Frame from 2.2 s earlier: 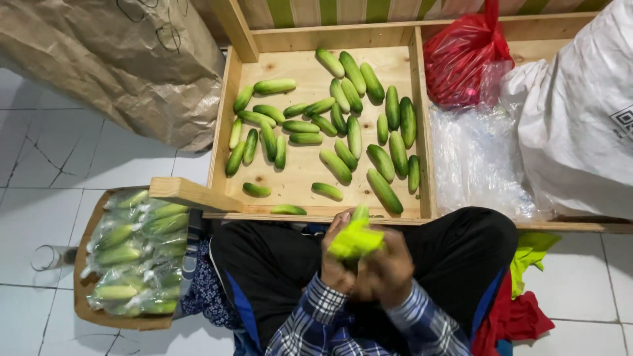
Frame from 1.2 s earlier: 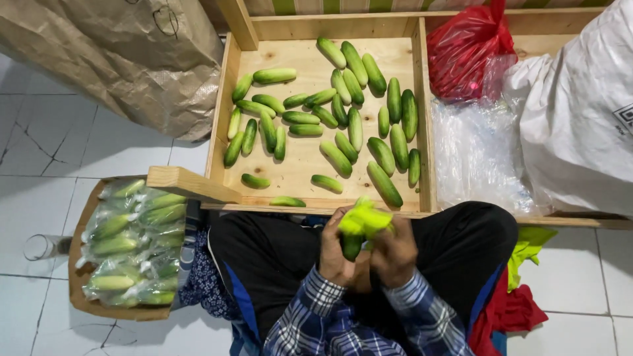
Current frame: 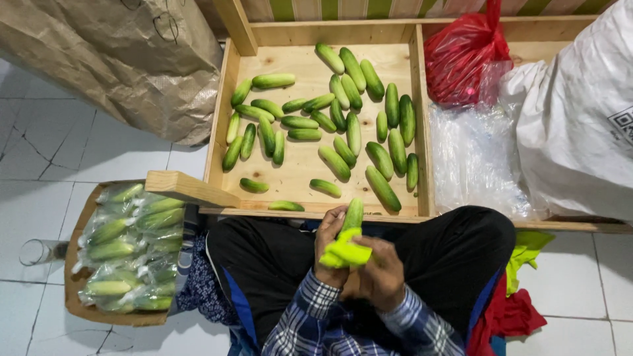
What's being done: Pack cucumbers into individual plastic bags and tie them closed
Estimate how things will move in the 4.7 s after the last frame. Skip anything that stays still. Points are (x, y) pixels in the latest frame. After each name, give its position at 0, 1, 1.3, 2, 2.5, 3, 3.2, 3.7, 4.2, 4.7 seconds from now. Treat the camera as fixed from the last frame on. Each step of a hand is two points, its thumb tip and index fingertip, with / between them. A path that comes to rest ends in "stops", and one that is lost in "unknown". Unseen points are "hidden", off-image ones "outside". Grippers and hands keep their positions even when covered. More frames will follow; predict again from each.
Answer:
green cucumber: (350, 225) (335, 224) (337, 219) (408, 179) (427, 175) stops
neon yellow-green cloth: (345, 251) (355, 232) (357, 238) (358, 234) stops
left hand: (344, 215)/(348, 211) (328, 209)/(342, 208) (331, 206)/(341, 205) (414, 169)/(409, 166) (438, 166)/(430, 164) (441, 170)/(432, 166) (440, 171)/(431, 166) (439, 170)/(431, 164) stops
right hand: (333, 278)/(356, 262) (359, 243)/(355, 229) (353, 244)/(347, 228) (443, 175)/(441, 172) (439, 178)/(440, 172) (450, 171)/(468, 159) (453, 177)/(462, 168) (451, 161)/(456, 154) (433, 177)/(446, 165) (440, 170)/(445, 170)

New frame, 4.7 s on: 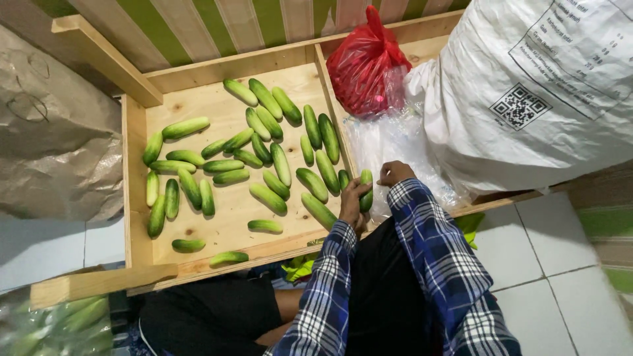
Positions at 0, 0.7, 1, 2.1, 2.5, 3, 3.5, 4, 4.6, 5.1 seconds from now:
green cucumber: (366, 191) (328, 182) (292, 207) (324, 228) (328, 216) (305, 228) (308, 227) (294, 246) (300, 232) (278, 239)
small clear plastic bag: hidden (337, 155) (313, 189) (279, 220) (285, 209) (281, 228) (270, 223) (265, 233) (286, 232) (276, 238)
left hand: (372, 182)/(367, 177) (329, 179)/(329, 167) (291, 200)/(289, 186) (266, 232)/(273, 231) (282, 238)/(271, 227) (277, 241)/(278, 240) (271, 241)/(262, 235) (262, 237)/(260, 232) (273, 231)/(278, 230) (262, 246)/(255, 232)
right hand: (379, 177)/(384, 176) (353, 172)/(355, 173) (325, 202)/(327, 188) (326, 213)/(311, 211) (307, 224)/(322, 216) (292, 238)/(293, 225) (297, 236)/(298, 226) (295, 257)/(290, 233) (300, 237)/(285, 219) (295, 239)/(296, 243)

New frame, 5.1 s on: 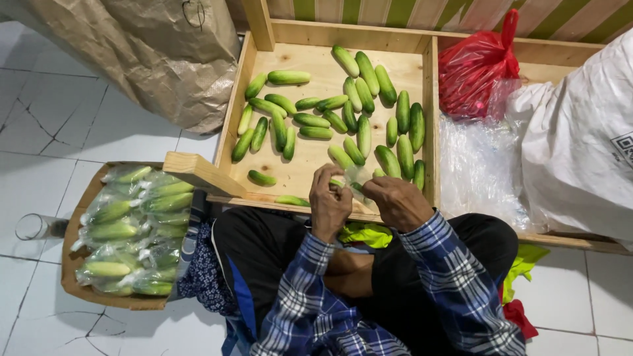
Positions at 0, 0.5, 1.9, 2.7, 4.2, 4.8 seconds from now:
green cucumber: (358, 186) (362, 183) hidden (361, 198) (365, 202) (362, 207)
small clear plastic bag: (356, 185) (362, 183) (369, 192) (363, 195) (367, 198) (364, 203)
left hand: (343, 186)/(343, 172) (341, 177)/(347, 172) (360, 186)/(356, 182) (367, 186)/(369, 180) (368, 192)/(369, 187) (369, 192)/(374, 185)
right hand: (372, 192)/(370, 197) (375, 185)/(379, 187) (381, 186)/(385, 177) (371, 185)/(377, 180) (376, 190)/(381, 186) (374, 196)/(379, 189)

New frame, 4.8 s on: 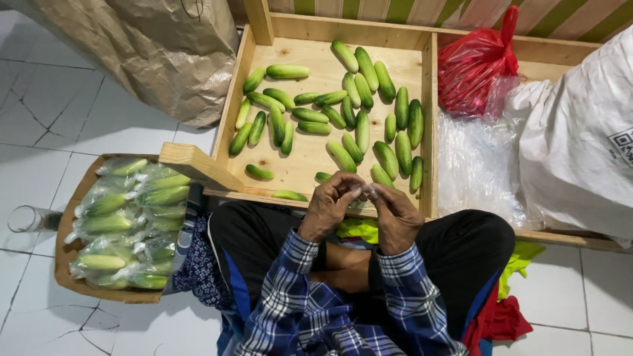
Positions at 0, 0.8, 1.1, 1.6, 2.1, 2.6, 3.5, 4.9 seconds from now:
green cucumber: (358, 202) (356, 210) (349, 204) (355, 222) (355, 221) (351, 219) (347, 227) (345, 169)
small clear plastic bag: (360, 198) (358, 206) (352, 201) (360, 216) (358, 213) (353, 213) (348, 222) (348, 171)
left hand: (366, 187)/(370, 180) (369, 189)/(364, 185) (369, 186)/(368, 164) (370, 174)/(372, 183) (370, 181)/(375, 177) (369, 181)/(372, 172) (371, 186)/(374, 185) (352, 171)/(353, 155)
right hand: (370, 191)/(375, 184) (367, 195)/(377, 174) (364, 191)/(368, 177) (375, 175)/(374, 154) (391, 169)/(396, 161) (379, 176)/(378, 164) (375, 187)/(375, 179) (356, 176)/(358, 165)

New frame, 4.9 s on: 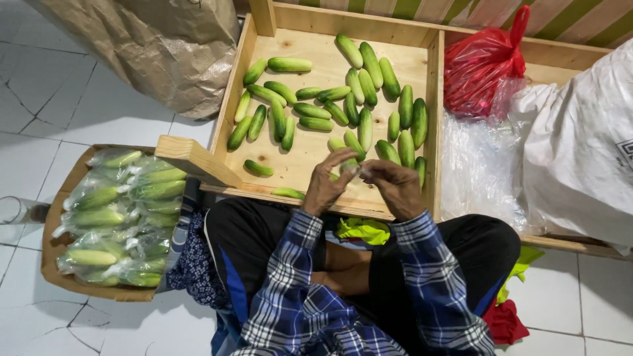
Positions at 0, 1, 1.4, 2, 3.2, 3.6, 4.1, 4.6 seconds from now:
green cucumber: (349, 168) (342, 197) (342, 187) (346, 195) (341, 203) hidden hidden hidden
small clear plastic bag: (352, 170) (342, 200) (343, 192) (345, 193) (339, 198) stops
left hand: (356, 170)/(358, 153) (342, 210)/(346, 207) (350, 204)/(350, 200) (336, 190)/(336, 189) (336, 196)/(332, 193) stops
right hand: (361, 176)/(363, 165) (361, 230)/(362, 227) (359, 218)/(360, 213) (348, 185)/(347, 184) (339, 190)/(339, 187) (335, 203)/(337, 192) (338, 193)/(340, 189) (336, 202)/(338, 192)

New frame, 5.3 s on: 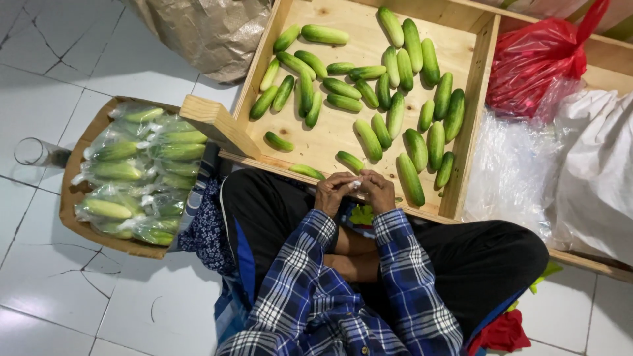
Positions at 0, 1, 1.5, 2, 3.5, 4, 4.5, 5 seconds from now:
green cucumber: hidden hidden hidden hidden (276, 184) (146, 196) (125, 187) (121, 173)
small clear plastic bag: (355, 185) (356, 186) (358, 184) (359, 185) (271, 183) (142, 196) (121, 187) (117, 173)
left hand: (354, 183)/(355, 177) (354, 182)/(355, 178) (361, 187)/(357, 181) (351, 181)/(351, 183) (239, 184)/(239, 182) (99, 212)/(103, 212) (83, 197)/(82, 199) (105, 183)/(74, 193)
right hand: (360, 184)/(357, 180) (358, 188)/(355, 186) (363, 187)/(361, 186) (357, 191)/(358, 179) (285, 192)/(287, 172) (160, 208)/(160, 195) (135, 212)/(134, 184) (155, 206)/(149, 189)

